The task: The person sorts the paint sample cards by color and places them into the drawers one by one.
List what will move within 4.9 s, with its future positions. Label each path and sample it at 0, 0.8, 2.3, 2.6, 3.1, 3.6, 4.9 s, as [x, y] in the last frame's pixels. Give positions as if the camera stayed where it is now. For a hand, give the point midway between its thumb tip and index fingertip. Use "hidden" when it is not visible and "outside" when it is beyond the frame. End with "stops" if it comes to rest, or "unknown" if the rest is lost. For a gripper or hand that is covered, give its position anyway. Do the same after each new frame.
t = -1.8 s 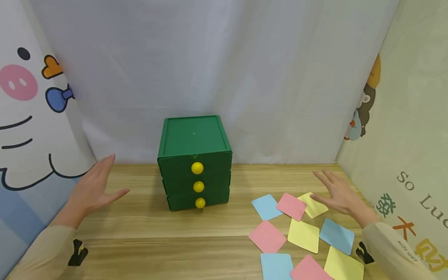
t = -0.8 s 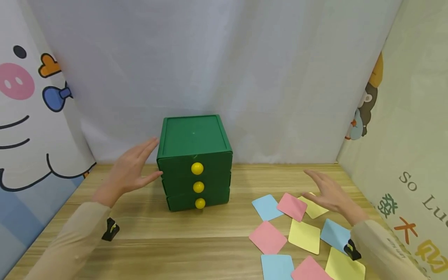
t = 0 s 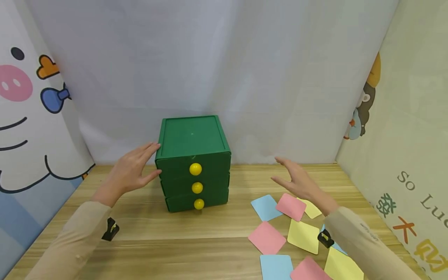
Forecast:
top green drawer with yellow knob: [194, 166] [194, 166] [194, 166] [194, 167] [195, 172] [196, 175] [197, 184]
right hand: [270, 167] [220, 166] [195, 167] [195, 169] [195, 174] [196, 180] [199, 194]

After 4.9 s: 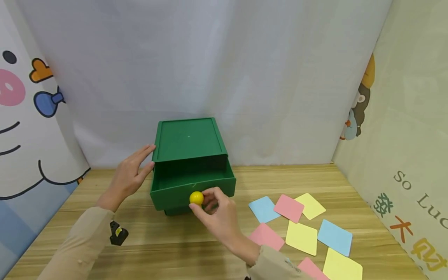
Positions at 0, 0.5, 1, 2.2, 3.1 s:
pink paint sample card: [288, 208] [288, 208] [288, 207] [292, 195] [249, 157]
right hand: [196, 197] [245, 200] [286, 202] [295, 184] [254, 144]

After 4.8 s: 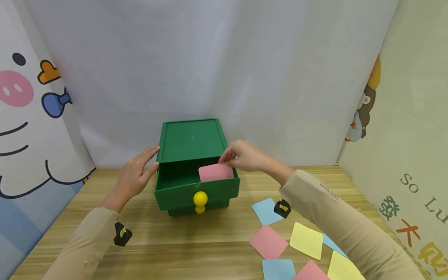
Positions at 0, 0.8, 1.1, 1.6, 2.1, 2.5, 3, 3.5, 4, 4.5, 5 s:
pink paint sample card: [269, 243] [269, 243] [269, 243] [269, 243] [269, 243] [269, 243] [269, 243] [269, 241] [271, 234] [278, 196] [269, 148]
right hand: [221, 162] [224, 161] [233, 158] [254, 176] [262, 217] [259, 229] [260, 229] [261, 227] [265, 212] [272, 176] [269, 132]

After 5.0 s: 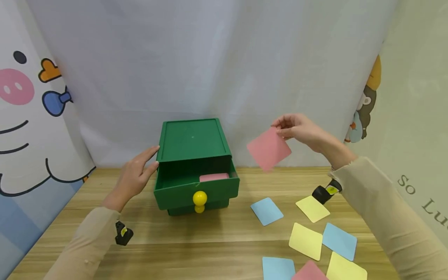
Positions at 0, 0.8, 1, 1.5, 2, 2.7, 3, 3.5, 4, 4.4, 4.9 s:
pink paint sample card: [269, 149] [205, 162] [200, 169] [197, 174] [201, 179] stops
pink paint sample card: [310, 273] [310, 273] [310, 273] [310, 273] [310, 273] [310, 273] [310, 273] [310, 273] [307, 271] [308, 272] [311, 261]
right hand: [269, 132] [209, 143] [204, 153] [204, 163] [209, 162] [262, 175] [286, 209] [299, 251] [298, 265] [303, 258] [303, 236]

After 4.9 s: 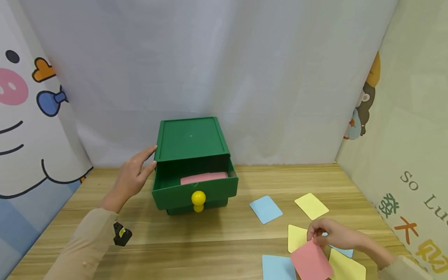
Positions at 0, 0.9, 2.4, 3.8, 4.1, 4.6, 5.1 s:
pink paint sample card: [312, 262] [270, 172] [178, 177] stops
right hand: [304, 235] [271, 151] [189, 164] [198, 172] [201, 191] [196, 196] [195, 192]

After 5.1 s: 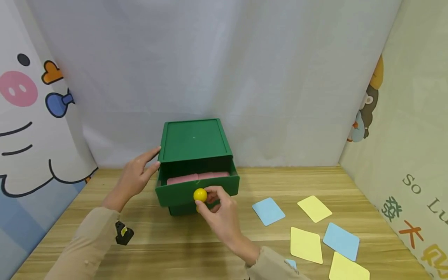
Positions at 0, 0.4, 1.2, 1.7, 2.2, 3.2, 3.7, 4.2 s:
top green drawer with yellow knob: [197, 185] [197, 181] [196, 172] stops
right hand: [198, 193] [198, 187] [196, 175] [197, 172] [196, 171] [198, 188] [198, 190] [199, 199]

